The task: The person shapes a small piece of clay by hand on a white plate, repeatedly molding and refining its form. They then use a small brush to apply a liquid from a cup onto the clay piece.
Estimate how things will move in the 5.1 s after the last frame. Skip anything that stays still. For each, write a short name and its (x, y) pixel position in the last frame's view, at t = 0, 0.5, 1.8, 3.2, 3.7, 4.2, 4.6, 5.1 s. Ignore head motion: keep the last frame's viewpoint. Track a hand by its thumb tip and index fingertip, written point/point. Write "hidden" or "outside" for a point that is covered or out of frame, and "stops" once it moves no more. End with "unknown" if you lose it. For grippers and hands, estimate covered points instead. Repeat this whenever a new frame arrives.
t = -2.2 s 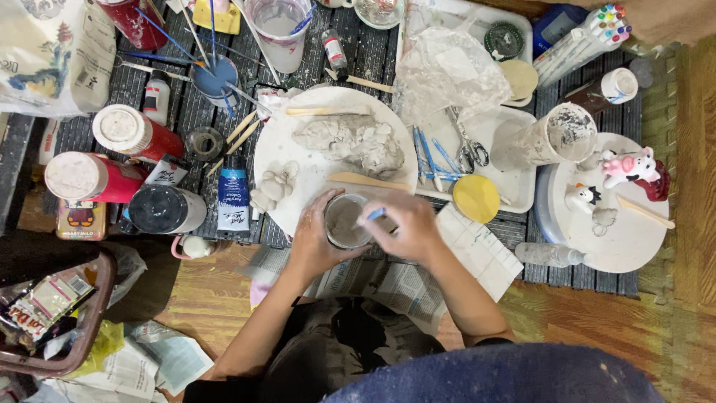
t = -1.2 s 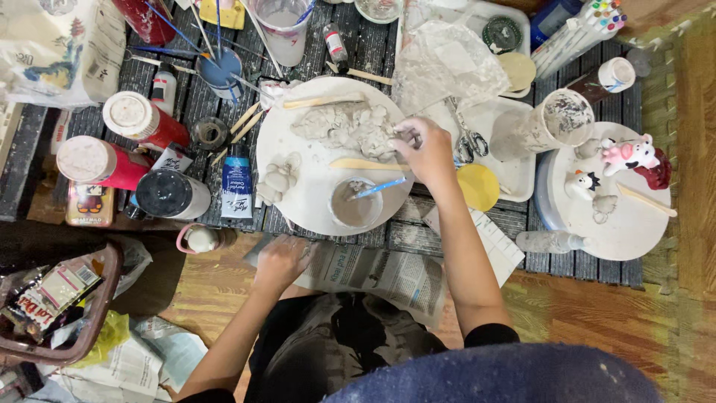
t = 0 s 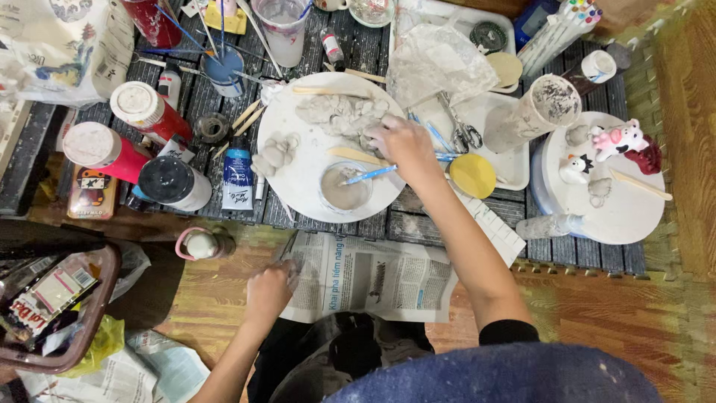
small blue-handled brush: (370, 175) (370, 175) (370, 175) (404, 171) (394, 180) (384, 182) (390, 174) (389, 170)
printed newspaper sheet: (367, 278) (372, 255) stops
left hand: (298, 279)/(288, 271) (352, 214)/(324, 160) (305, 118)/(300, 113) (292, 135)/(293, 122) (311, 132)/(304, 136) (326, 150)/(320, 143) (343, 178)/(344, 167) (352, 202)/(346, 171)
right hand: (378, 141)/(370, 133) (383, 121)/(384, 115) (392, 120)/(392, 99) (395, 176)/(395, 173) (395, 181)/(393, 182) (384, 182)/(383, 179) (386, 178)/(386, 176) (383, 172)/(380, 169)

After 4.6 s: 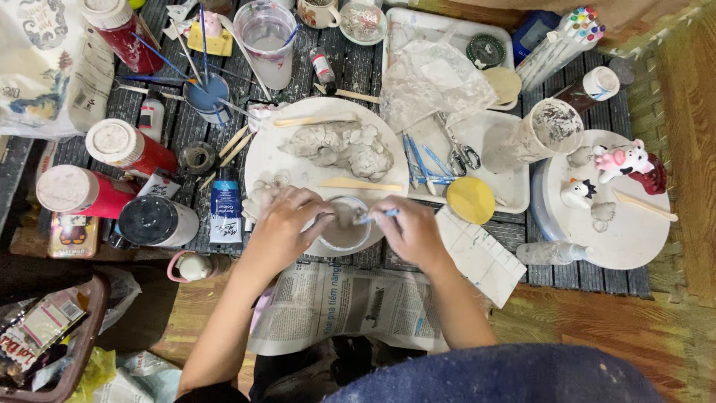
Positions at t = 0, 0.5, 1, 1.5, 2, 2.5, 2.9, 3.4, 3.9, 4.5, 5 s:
small blue-handled brush: (378, 216) (377, 212) (373, 207) (370, 220) (367, 224) (378, 206) (365, 223) (370, 229) (378, 211) (370, 222) (381, 211)
left hand: (328, 221)/(329, 209) (341, 240)/(333, 210) (355, 257)/(337, 191) stops
right hand: (374, 216)/(375, 214) (371, 211)/(369, 207) (369, 212)/(366, 207) (368, 213)/(363, 215) (366, 216)/(363, 218) (366, 209)/(366, 212) (363, 215)/(358, 210) (362, 223)/(364, 223) (376, 210)/(373, 209) (366, 216)/(366, 215) (379, 210)/(380, 206)

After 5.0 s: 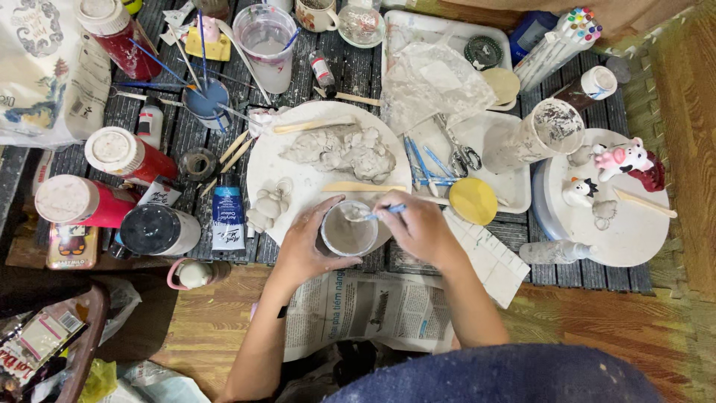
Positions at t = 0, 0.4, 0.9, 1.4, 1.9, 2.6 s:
small plastic cup of clay slip: (349, 228) (349, 229) (349, 230) (350, 230) (350, 234) (369, 222)
small blue-handled brush: (381, 214) (380, 215) (401, 221) (419, 230) (432, 223) (442, 175)
left hand: (357, 262)/(339, 198) (358, 263)/(340, 198) (358, 265)/(340, 199) (359, 265)/(341, 200) (357, 267)/(340, 202) (376, 264)/(350, 197)
right hand: (380, 213)/(381, 209) (377, 213)/(377, 208) (412, 222)/(409, 216) (422, 235)/(425, 228) (446, 234)/(448, 230) (441, 196)/(456, 174)

